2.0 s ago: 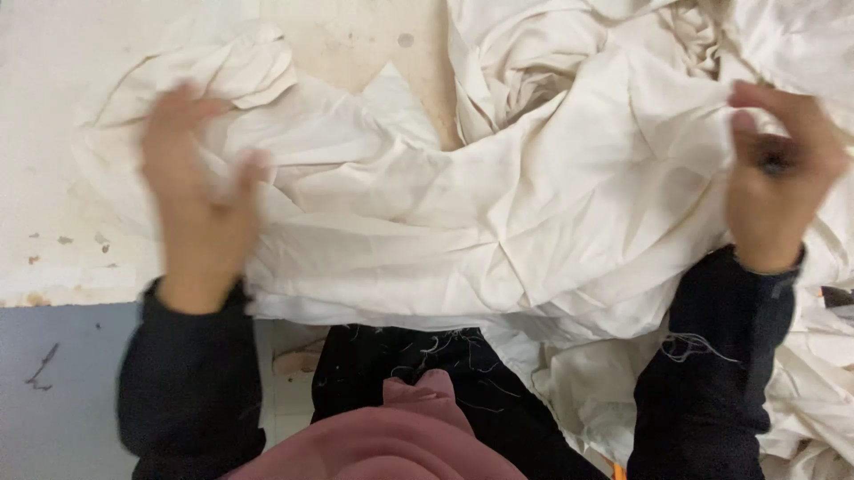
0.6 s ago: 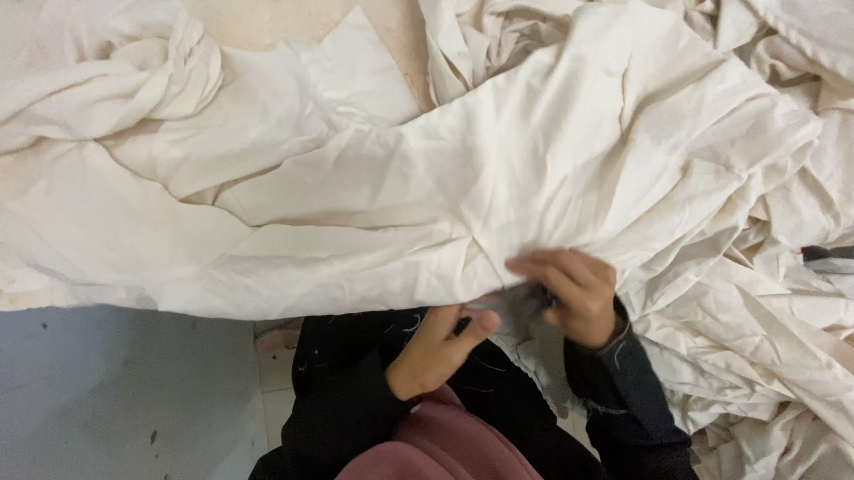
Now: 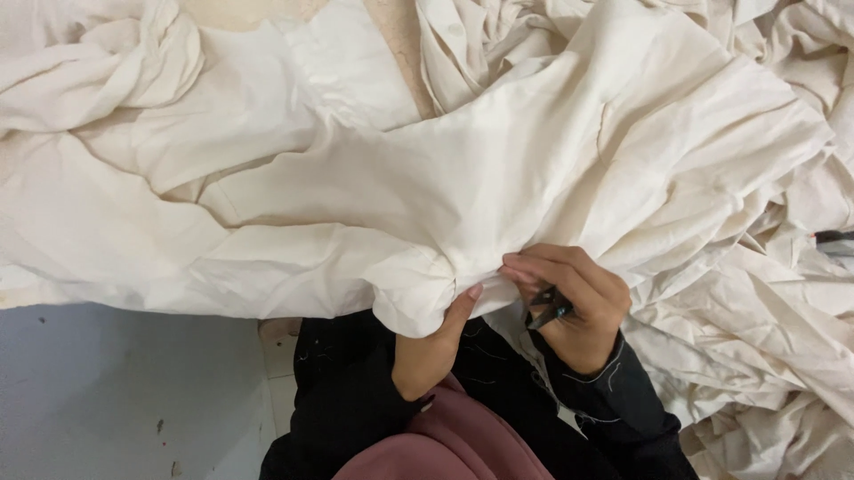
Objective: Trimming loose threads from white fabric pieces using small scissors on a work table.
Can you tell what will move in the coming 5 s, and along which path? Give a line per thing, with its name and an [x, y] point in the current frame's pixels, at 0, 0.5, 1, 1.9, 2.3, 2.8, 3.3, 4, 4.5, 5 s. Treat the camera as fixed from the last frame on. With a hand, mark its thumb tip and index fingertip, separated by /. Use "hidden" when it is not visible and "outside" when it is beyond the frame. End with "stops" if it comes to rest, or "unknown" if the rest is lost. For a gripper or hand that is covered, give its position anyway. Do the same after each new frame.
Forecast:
small black thread snips with teal handle: [548, 307] [618, 308] [576, 316] [535, 279] [542, 296] [572, 196] [545, 270] hidden hidden hidden
large white garment: [440, 193] [445, 196] [445, 191] [449, 193] [429, 194] [364, 194] [352, 213] [737, 410] [811, 415] hidden
left hand: [477, 288]/[466, 268] [478, 291]/[470, 265] [475, 289]/[472, 265] [482, 296]/[478, 265] [503, 368]/[514, 316] [288, 283]/[296, 298] [248, 345]/[276, 328] [515, 396]/[509, 347] outside outside
right hand: [501, 271]/[509, 256] [588, 267]/[592, 270] [550, 341]/[555, 309] [506, 285]/[517, 265] [508, 287]/[517, 273] [549, 168]/[556, 140] [531, 271]/[529, 227] [466, 428]/[425, 392] [681, 412]/[633, 374] unknown

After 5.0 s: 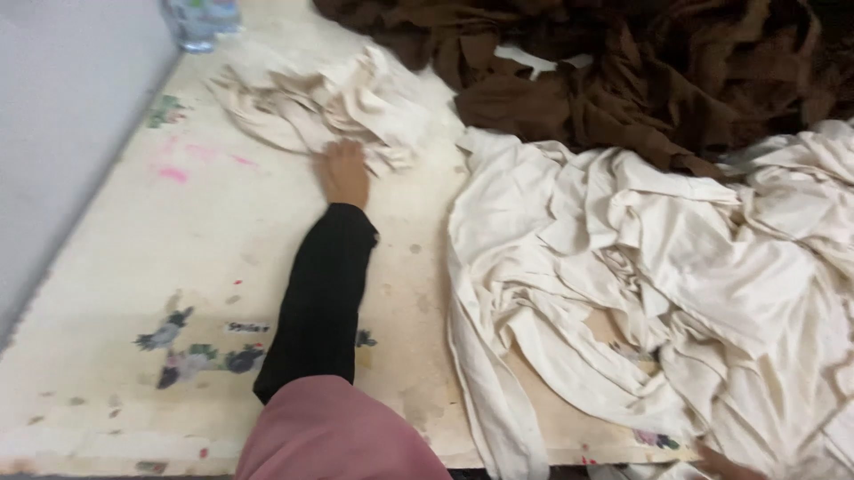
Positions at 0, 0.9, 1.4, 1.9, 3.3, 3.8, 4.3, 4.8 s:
small black thread snips with teal handle: hidden [625, 217] [791, 224] [605, 205] [681, 197] [623, 240] [650, 222] [622, 213]
white garment with collar and ties: [327, 104] [432, 238] [502, 262] [486, 230] [500, 233] [541, 287] [592, 266] [594, 214]
left hand: [358, 164]/[357, 153] [376, 289]/[340, 215] [243, 190]/[244, 172] [234, 109]/[264, 119] [383, 307]/[398, 278] [529, 343]/[504, 261] [566, 258]/[533, 231] [571, 247]/[554, 255]

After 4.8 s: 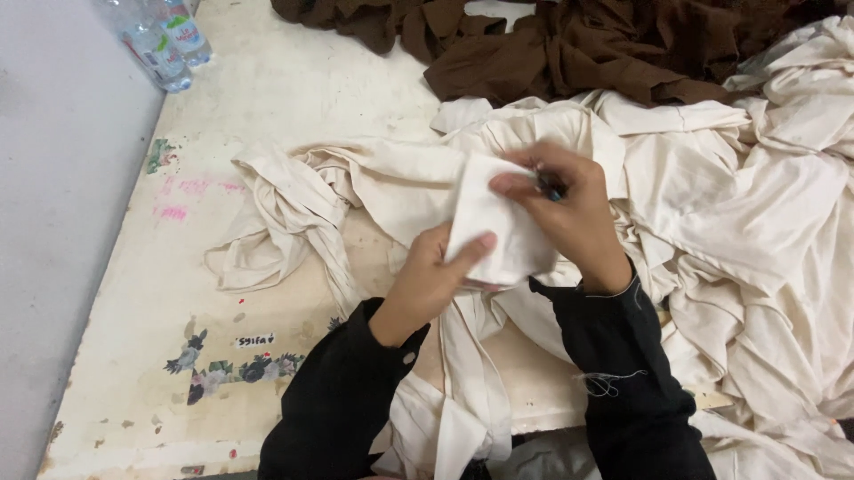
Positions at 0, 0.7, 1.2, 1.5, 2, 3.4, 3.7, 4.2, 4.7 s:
small black thread snips with teal handle: [548, 185] [530, 290] [565, 269] [545, 225] [524, 248] [527, 266] [591, 180] [551, 251] [535, 279]
white garment with collar and ties: [440, 220] [406, 202] [402, 217] [397, 219] [407, 222] [400, 225] [400, 203] [402, 226] [423, 220]
left hand: [495, 232]/[488, 240] [411, 229]/[361, 163] [438, 247]/[438, 200] [426, 262]/[406, 205] [429, 271]/[407, 213] [440, 273]/[467, 234] [335, 214]/[309, 172] [457, 262]/[444, 217] [469, 280]/[472, 235]
right hand: [496, 177]/[507, 163] [465, 261]/[469, 247] [511, 245]/[504, 258] [523, 244]/[545, 202] [503, 269]/[517, 247] [470, 265]/[505, 213] [551, 155]/[539, 150] [485, 245]/[494, 193] [480, 255]/[504, 217]

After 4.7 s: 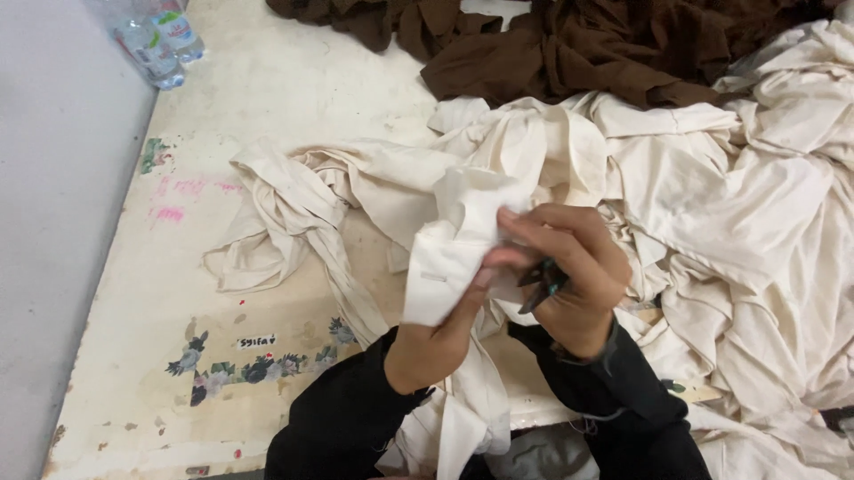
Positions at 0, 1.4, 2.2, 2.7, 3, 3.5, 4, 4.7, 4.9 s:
small black thread snips with teal handle: [542, 283] [532, 270] [560, 294] [553, 301] [547, 280] [556, 266] [517, 276] [548, 321] [630, 325]
white garment with collar and ties: [434, 227] [439, 231] [438, 233] [454, 220] [450, 219] [427, 231] [434, 227] stops
left hand: [478, 283]/[480, 240] [476, 278]/[481, 224] [473, 276]/[486, 238] [492, 294]/[496, 266] [485, 272]/[494, 269] [466, 277]/[467, 276] [484, 285]/[486, 271] [496, 284]/[506, 285] [484, 272]/[482, 275]
right hand: [488, 259]/[512, 224] [521, 276]/[518, 254] [547, 310]/[550, 269] [487, 282]/[489, 266] [511, 244]/[501, 264] [533, 292]/[540, 241] [517, 284]/[520, 263] [503, 284]/[501, 274] [576, 326]/[564, 318]

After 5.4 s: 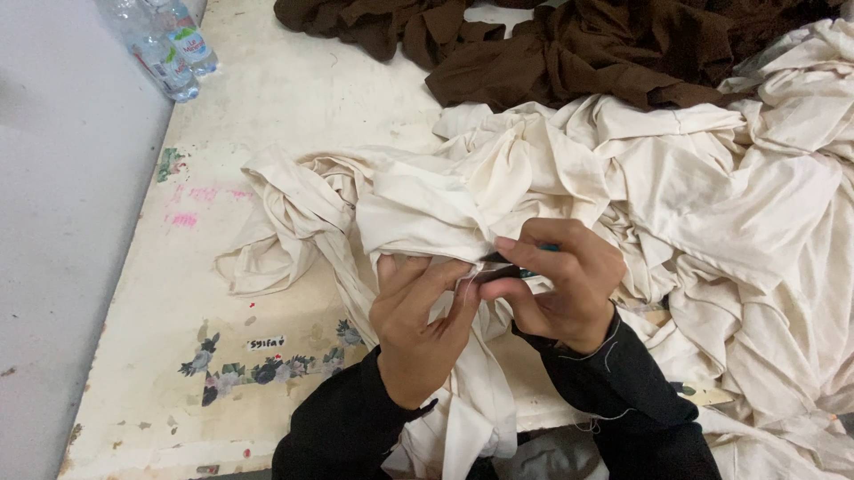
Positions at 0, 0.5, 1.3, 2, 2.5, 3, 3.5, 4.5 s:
small black thread snips with teal handle: [514, 264] [518, 270] [520, 267] [516, 271] [642, 337] [573, 242] [533, 261] [624, 175]
white garment with collar and ties: [427, 220] [427, 224] [427, 224] [429, 224] [426, 224] [449, 245] [450, 232] [469, 230]
left hand: [469, 271]/[470, 274] [472, 269]/[472, 271] [477, 275]/[474, 275] [470, 272]/[479, 273] [479, 270]/[479, 267] [488, 257]/[463, 219] [504, 290]/[489, 292] [455, 228]/[471, 239]
right hand: [487, 290]/[505, 242] [489, 287]/[509, 255] [496, 287]/[513, 253] [506, 283]/[503, 250] [551, 337]/[567, 326] [518, 234]/[525, 247] [487, 251]/[490, 247] [594, 156]/[576, 153]

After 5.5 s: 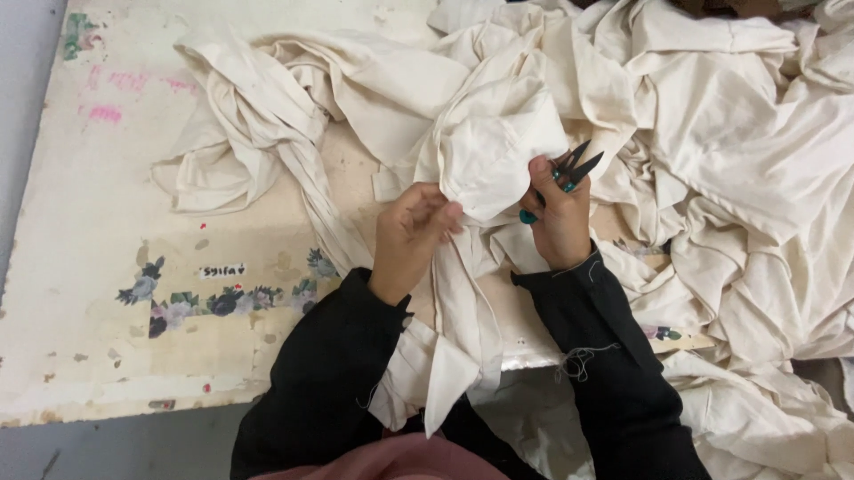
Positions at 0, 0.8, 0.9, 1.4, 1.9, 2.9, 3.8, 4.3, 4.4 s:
small black thread snips with teal handle: [560, 179] [519, 281] [502, 279] [506, 272] [528, 252] [519, 226] [500, 217] stops
white garment with collar and ties: [434, 160] [443, 184] [448, 185] [461, 190] [455, 178] [439, 166] [430, 160] stops
left hand: [451, 205]/[452, 193] [469, 229]/[447, 241] [474, 237]/[452, 247] [470, 236]/[462, 250] [482, 230]/[483, 230] [479, 225]/[473, 237] [464, 217]/[467, 215] stops
right hand: [539, 157]/[532, 148] [471, 245]/[478, 237] [461, 247]/[463, 240] [472, 241]/[472, 245] [488, 213]/[486, 222] [474, 211]/[477, 208] [486, 215]/[481, 204] stops

